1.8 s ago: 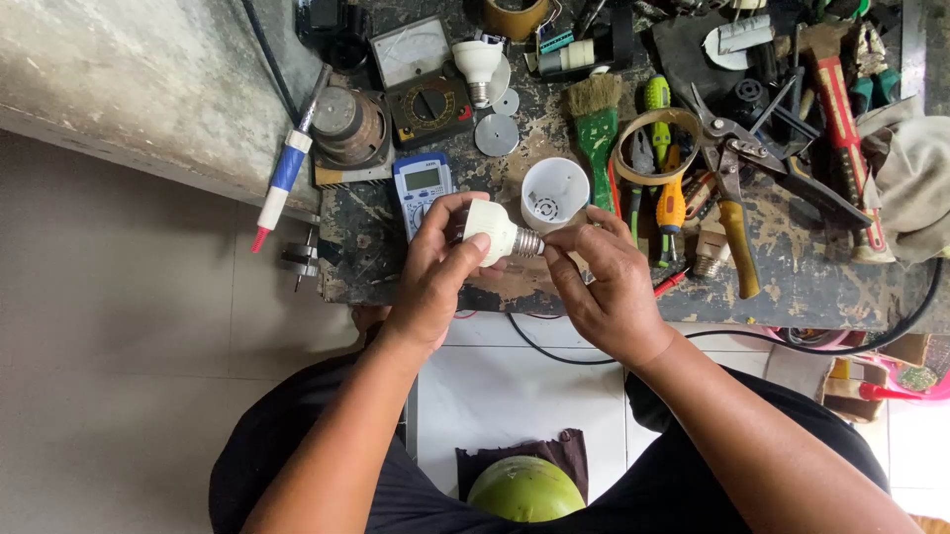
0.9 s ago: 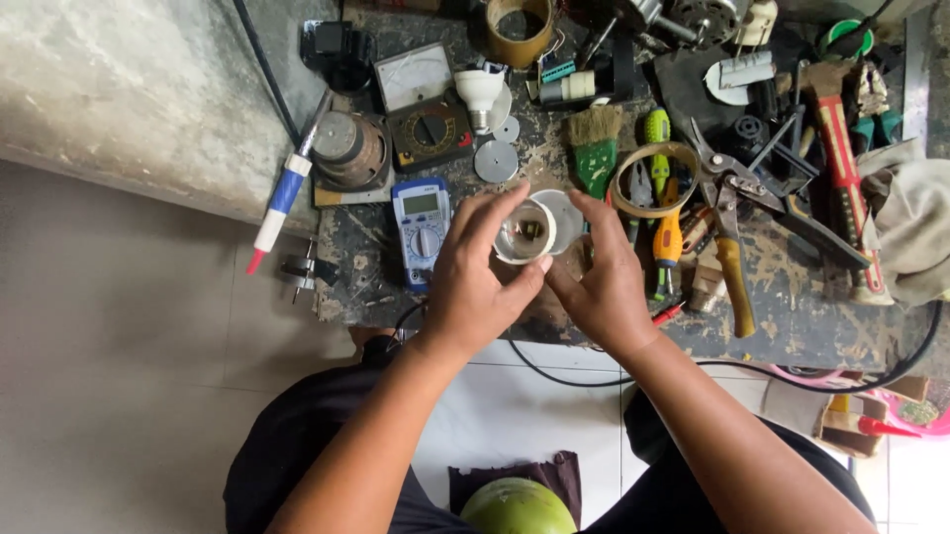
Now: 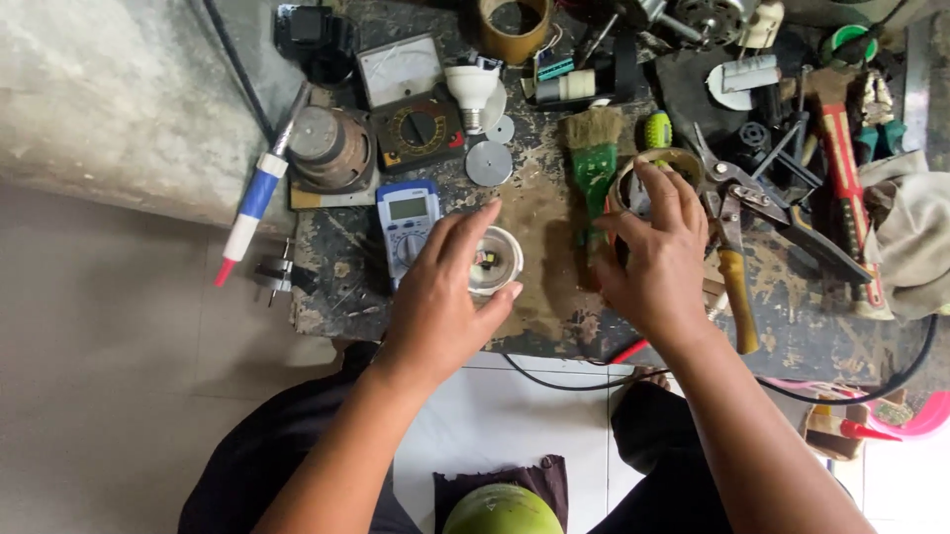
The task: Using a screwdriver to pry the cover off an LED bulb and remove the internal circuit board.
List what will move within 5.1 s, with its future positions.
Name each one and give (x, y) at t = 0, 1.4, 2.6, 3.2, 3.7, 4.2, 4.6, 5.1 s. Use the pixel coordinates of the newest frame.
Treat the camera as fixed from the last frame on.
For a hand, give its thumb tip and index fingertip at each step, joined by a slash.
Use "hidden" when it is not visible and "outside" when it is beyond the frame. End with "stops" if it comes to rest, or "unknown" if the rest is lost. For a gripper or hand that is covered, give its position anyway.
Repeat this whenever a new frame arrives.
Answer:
white LED bulb housing with screw base: (493, 261) (518, 260) (520, 261) (516, 262) (515, 262) (512, 264) (519, 263) (521, 264)
left hand: (509, 281)/(496, 198) (530, 296)/(526, 202) (520, 297)/(508, 217) (513, 299)/(506, 219) (520, 301)/(505, 220) (514, 304)/(501, 220) (523, 308)/(508, 225) (532, 303)/(517, 213)
right hand: (601, 243)/(603, 225) (556, 246)/(565, 228) (479, 88)/(482, 60) outside (417, 4)/outside outside outside (584, 221)/(572, 205)

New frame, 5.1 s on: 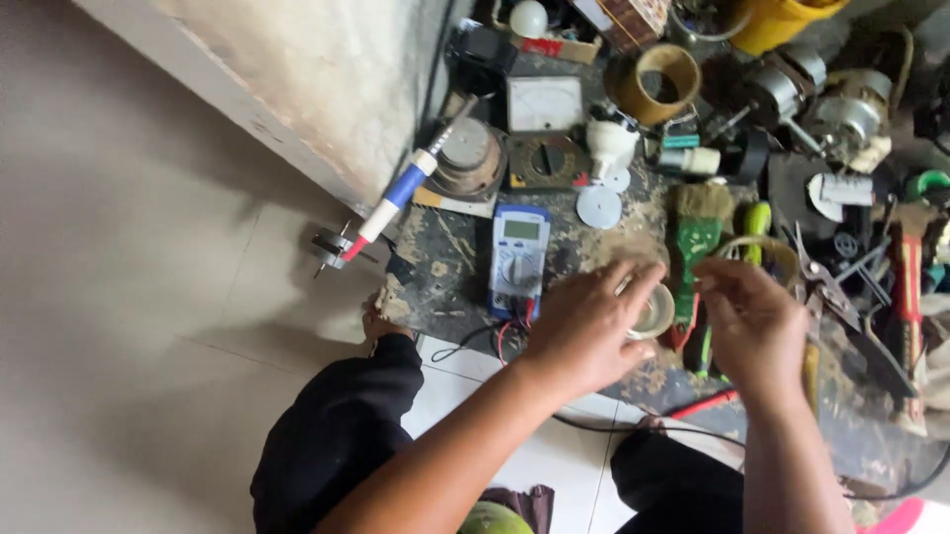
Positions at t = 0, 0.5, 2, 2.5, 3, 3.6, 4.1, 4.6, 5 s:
white LED bulb housing with screw base: (650, 310) (656, 308) (671, 325) (669, 327) (667, 329) (665, 328) (669, 329) (682, 325) (683, 328)
left hand: (649, 346)/(662, 265) (638, 342)/(662, 277) (634, 340)/(702, 288) (626, 336)/(699, 292) (622, 333)/(695, 299) (630, 343)/(705, 294) (629, 338)/(721, 284) (641, 343)/(719, 281) (650, 346)/(723, 281)
right hand: (707, 285)/(700, 268) (682, 329)/(676, 306) (662, 341)/(680, 303) (653, 346)/(673, 308) (649, 348)/(666, 315) (674, 332)/(705, 309) (668, 322)/(682, 311) (678, 323)/(702, 283) (676, 336)/(687, 329)

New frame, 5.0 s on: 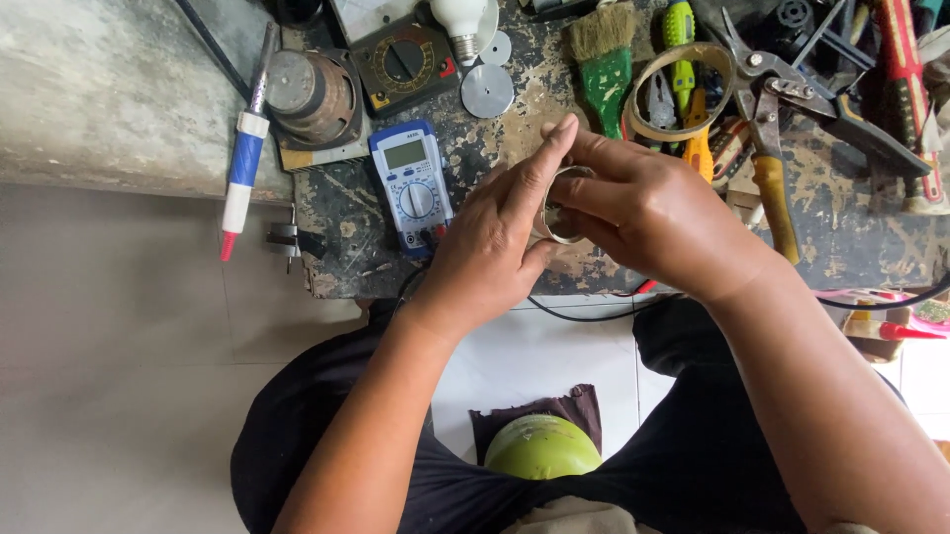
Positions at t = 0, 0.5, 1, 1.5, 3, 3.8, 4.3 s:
yellow-orange screwdriver with blue end: (698, 151) (698, 151) (698, 151) (698, 151) (698, 151) (775, 135) outside
left hand: (548, 235)/(568, 133) (540, 236)/(574, 129) (544, 238)/(578, 136) (536, 239)/(581, 139) (576, 227)/(540, 206) (562, 237)/(547, 204) (573, 235)/(545, 200)
right hand: (559, 216)/(566, 205) (598, 196)/(570, 198) (570, 197)/(559, 177) (575, 202)/(570, 188) (724, 194)/(711, 214) (764, 157)/(794, 135) outside

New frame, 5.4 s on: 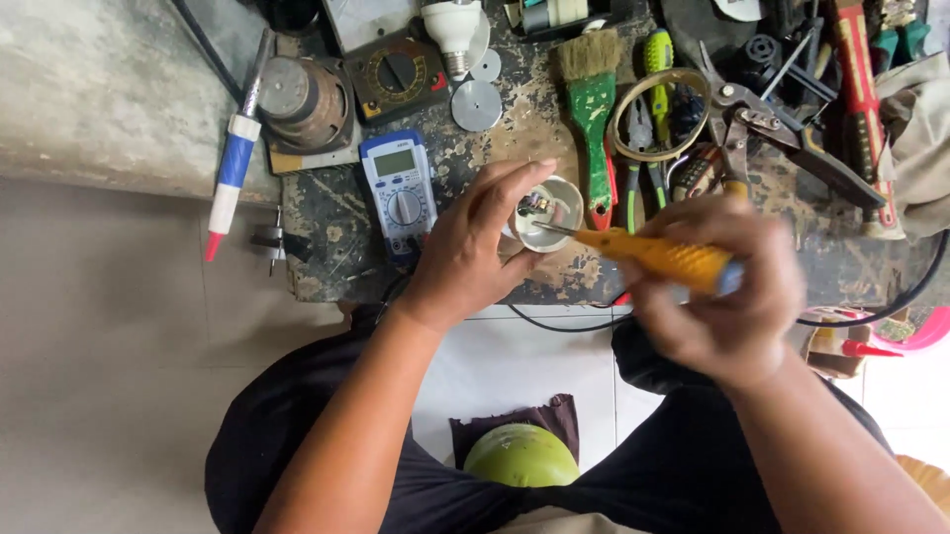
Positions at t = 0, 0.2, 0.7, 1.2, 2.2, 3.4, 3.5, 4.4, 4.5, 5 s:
yellow-orange screwdriver with blue end: (661, 258) (624, 272) (605, 272) (591, 265) (573, 246) (570, 263) (568, 265) (583, 262) (586, 257) (565, 264)
left hand: (559, 243)/(547, 167) (562, 247)/(544, 161) (563, 249)/(549, 157) (557, 249)/(549, 160) (546, 239)/(557, 148) (546, 238)/(535, 145) (547, 237)/(535, 145) (542, 233)/(540, 150) (545, 231)/(541, 150) (542, 242)/(548, 146)
right hand: (638, 258)/(687, 238) (600, 284)/(649, 266) (580, 281)/(619, 266) (572, 275)/(604, 256) (557, 244)/(571, 234) (557, 265)/(580, 251) (557, 263)/(580, 255) (566, 264)/(590, 248) (566, 259)/(593, 245) (553, 256)/(567, 257)

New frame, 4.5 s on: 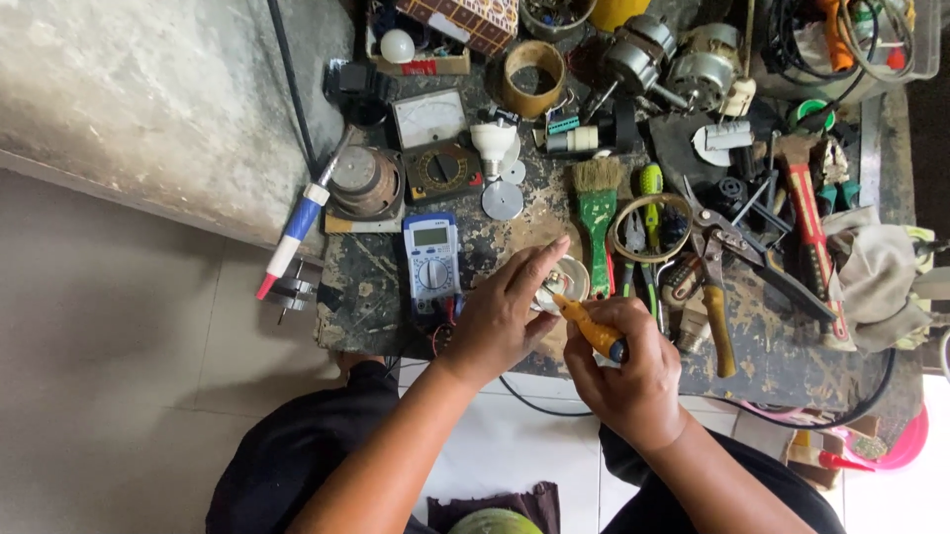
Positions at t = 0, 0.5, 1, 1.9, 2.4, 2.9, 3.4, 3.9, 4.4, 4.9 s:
white LED bulb housing with screw base: (563, 283) (561, 283) (568, 287) (565, 286) (565, 286) (563, 285) (555, 281) (511, 237) (510, 239) (517, 249)
yellow-orange screwdriver with blue end: (594, 328) (577, 332) (589, 324) (594, 322) (596, 322) (590, 315) (596, 319) (735, 300) (678, 304) (726, 305)
left hand: (558, 306)/(563, 243) (553, 315)/(568, 240) (561, 312)/(576, 247) (561, 310)/(574, 242) (561, 310)/(573, 240) (559, 308)/(573, 239) (556, 305)/(560, 230) (503, 245)/(497, 203) (503, 249)/(494, 201) (493, 267)/(517, 210)
right hand: (576, 329)/(599, 319) (565, 326)/(578, 327) (581, 319)/(595, 317) (587, 317)/(605, 317) (586, 317)/(607, 313) (582, 312)/(596, 307) (590, 319)/(600, 308) (707, 289)/(778, 285) (654, 306)/(707, 293) (720, 304)/(760, 295)

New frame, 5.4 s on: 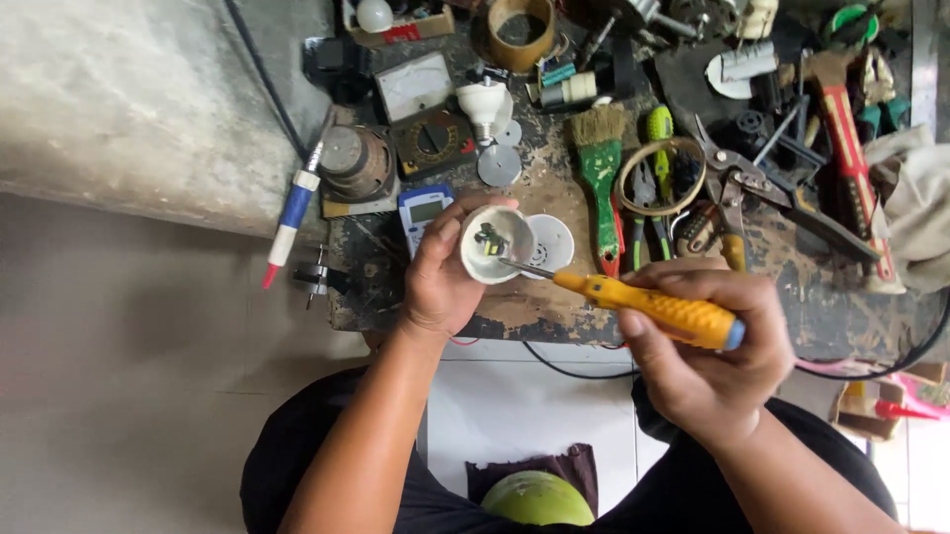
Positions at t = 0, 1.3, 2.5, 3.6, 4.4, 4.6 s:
white LED bulb housing with screw base: (496, 243) (510, 247) (512, 250) (513, 273) (504, 272) (504, 270)
yellow-orange screwdriver with blue end: (650, 307) (620, 311) (613, 304) (599, 309) (583, 306) (579, 306)
left hand: (453, 226)/(501, 205) (478, 222)/(509, 221) (481, 232)/(508, 218) (489, 249)/(516, 226) (486, 224)/(509, 198) (488, 226)/(498, 186)
right hand: (627, 318)/(677, 293) (595, 325)/(640, 300) (588, 317)/(624, 294) (576, 322)/(611, 299) (563, 322)/(591, 299) (561, 322)/(588, 298)

